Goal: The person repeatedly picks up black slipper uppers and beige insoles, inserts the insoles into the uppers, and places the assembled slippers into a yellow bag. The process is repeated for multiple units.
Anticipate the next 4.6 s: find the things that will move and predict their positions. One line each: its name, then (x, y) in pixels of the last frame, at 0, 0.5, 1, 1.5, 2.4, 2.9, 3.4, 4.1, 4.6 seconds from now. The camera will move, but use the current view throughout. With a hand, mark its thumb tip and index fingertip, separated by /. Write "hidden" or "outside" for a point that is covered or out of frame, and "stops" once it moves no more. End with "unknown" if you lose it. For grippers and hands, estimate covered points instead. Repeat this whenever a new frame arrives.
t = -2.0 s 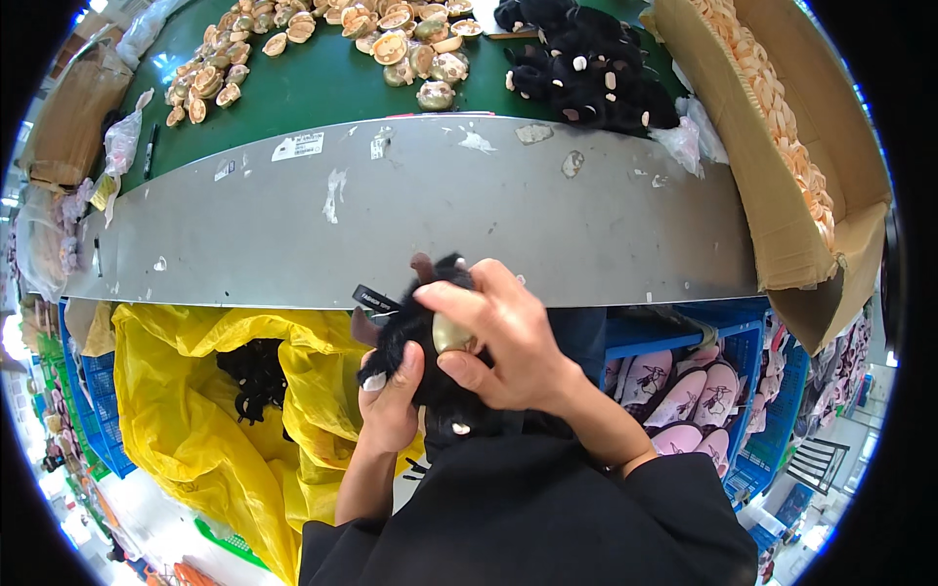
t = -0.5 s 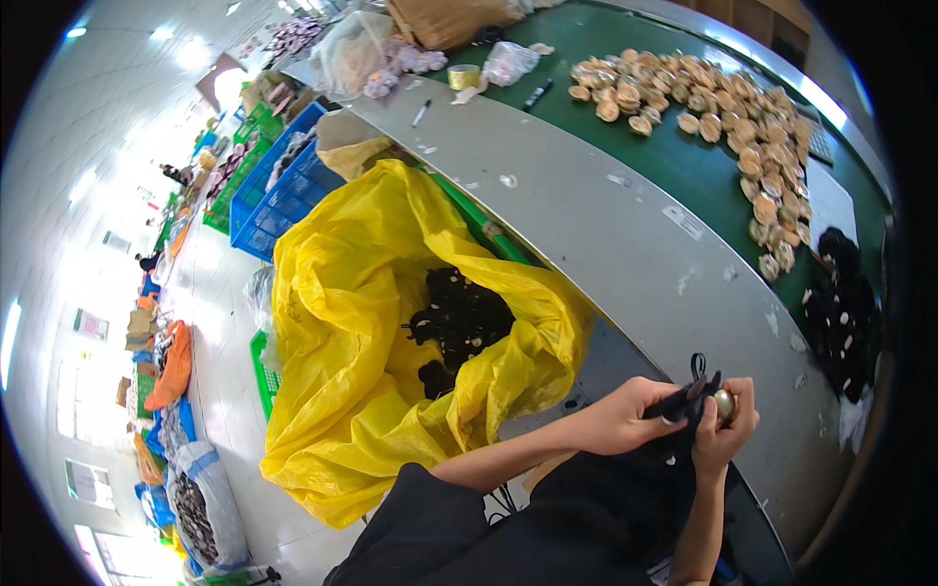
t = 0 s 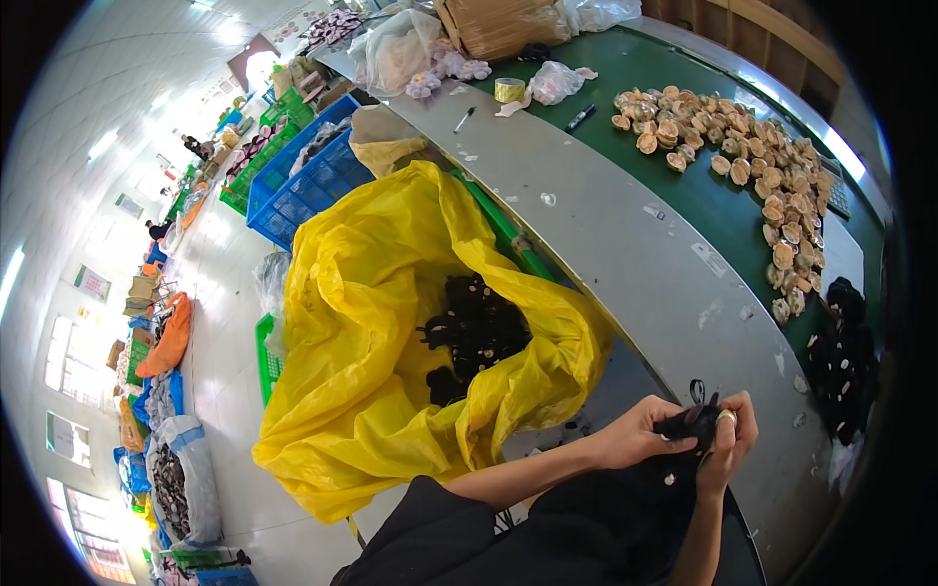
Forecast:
black plush piece with brown horns: (692, 425) (702, 424) (713, 414) (716, 422) (729, 444) (734, 460) (729, 467) (712, 512) (739, 477)
shiny gold domed shell: (725, 420) (730, 437) (734, 436) (736, 443) (735, 472) (735, 487) (727, 492) hidden hidden
left hand: (693, 448)/(692, 446) (705, 444)/(705, 429) (715, 426)/(719, 414) (717, 425)/(722, 415) (728, 454)/(723, 445) (731, 477)/(736, 454) (729, 480)/(736, 458) (706, 526)/(718, 495) (733, 491)/(734, 468)
right hand: (726, 415)/(721, 420) (731, 427)/(728, 430) (723, 433)/(737, 422) (725, 441)/(739, 426) (737, 442)/(759, 427) (734, 501)/(743, 456) (730, 510)/(721, 460) (697, 525)/(719, 518) (731, 491)/(753, 489)

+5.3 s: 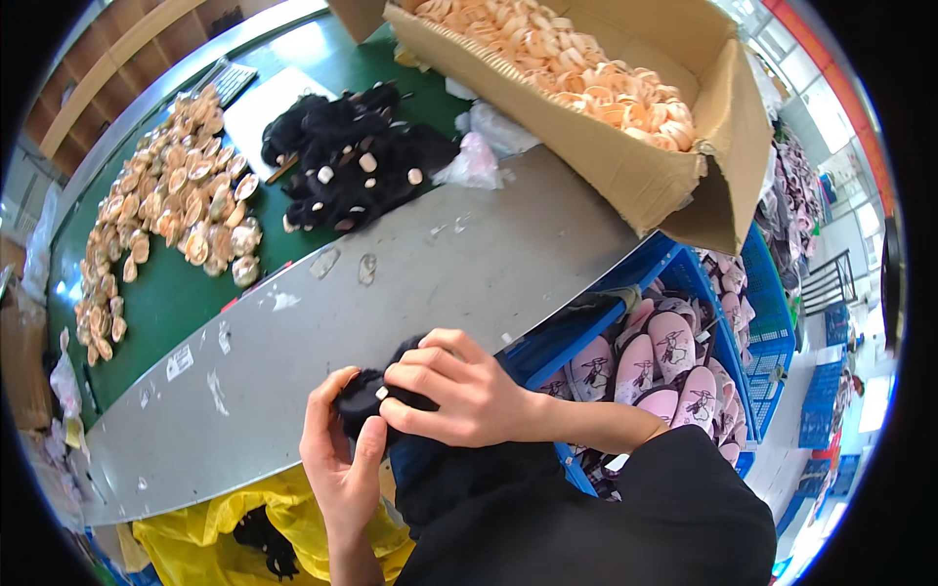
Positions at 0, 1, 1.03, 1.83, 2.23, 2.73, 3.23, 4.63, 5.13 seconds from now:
black plush piece with brown horns: (381, 393) (345, 402) (345, 401) (338, 417) (326, 419) (335, 428) (356, 409) (347, 462) (340, 421)
beige slotted plastic insert: hidden hidden hidden hidden hidden hidden (415, 167) hidden (347, 416)
left hand: (379, 420)/(351, 376) (348, 431)/(310, 406) (348, 429)/(309, 405) (346, 440)/(310, 411) (333, 447)/(309, 425) (331, 458)/(322, 430) (339, 437)/(328, 402) (394, 432)/(338, 416) (332, 409)/(301, 392)
right hand: (401, 409)/(396, 405) (499, 84)/(506, 79) (499, 83)/(507, 79) (500, 83)/(515, 92) (517, 85)/(523, 81) (528, 64)/(539, 58) (440, 116)/(408, 120) (306, 425)/(335, 418) (317, 416)/(351, 398)

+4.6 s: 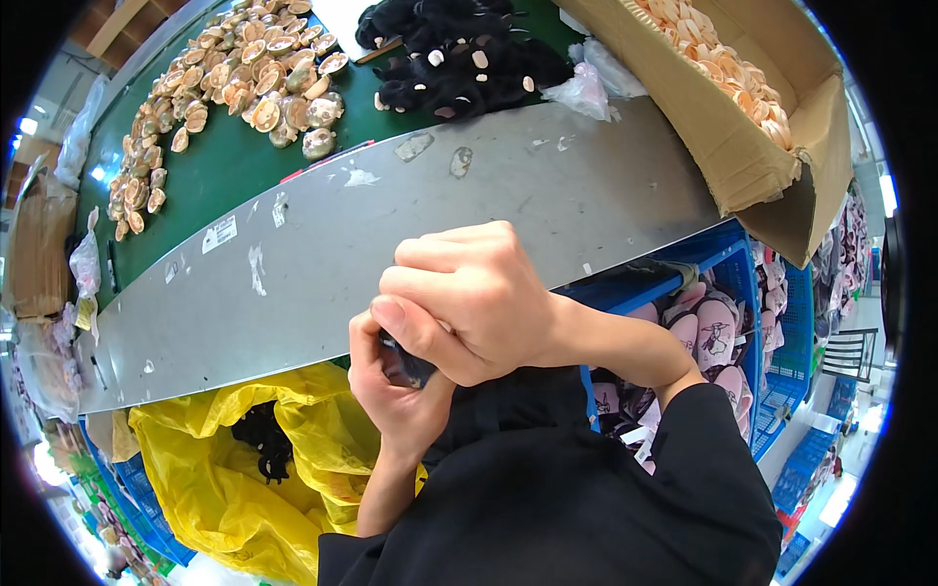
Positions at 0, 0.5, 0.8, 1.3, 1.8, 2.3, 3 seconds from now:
black plush piece with brown horns: (407, 362) (402, 315) (405, 318) (405, 298) (418, 296) (332, 352) hidden
left hand: (462, 338)/(405, 308) (393, 301)/(361, 277) (376, 305)/(386, 268) (414, 306)/(400, 312) (434, 306)/(424, 313) (302, 369)/(300, 371) (236, 458)/(224, 453)
right hand: (381, 306)/(411, 306) (385, 302)/(421, 291) (415, 311)/(451, 301) (427, 287)/(458, 293) (442, 260)/(430, 262) (388, 235)/(394, 228) (285, 122)/(275, 111)

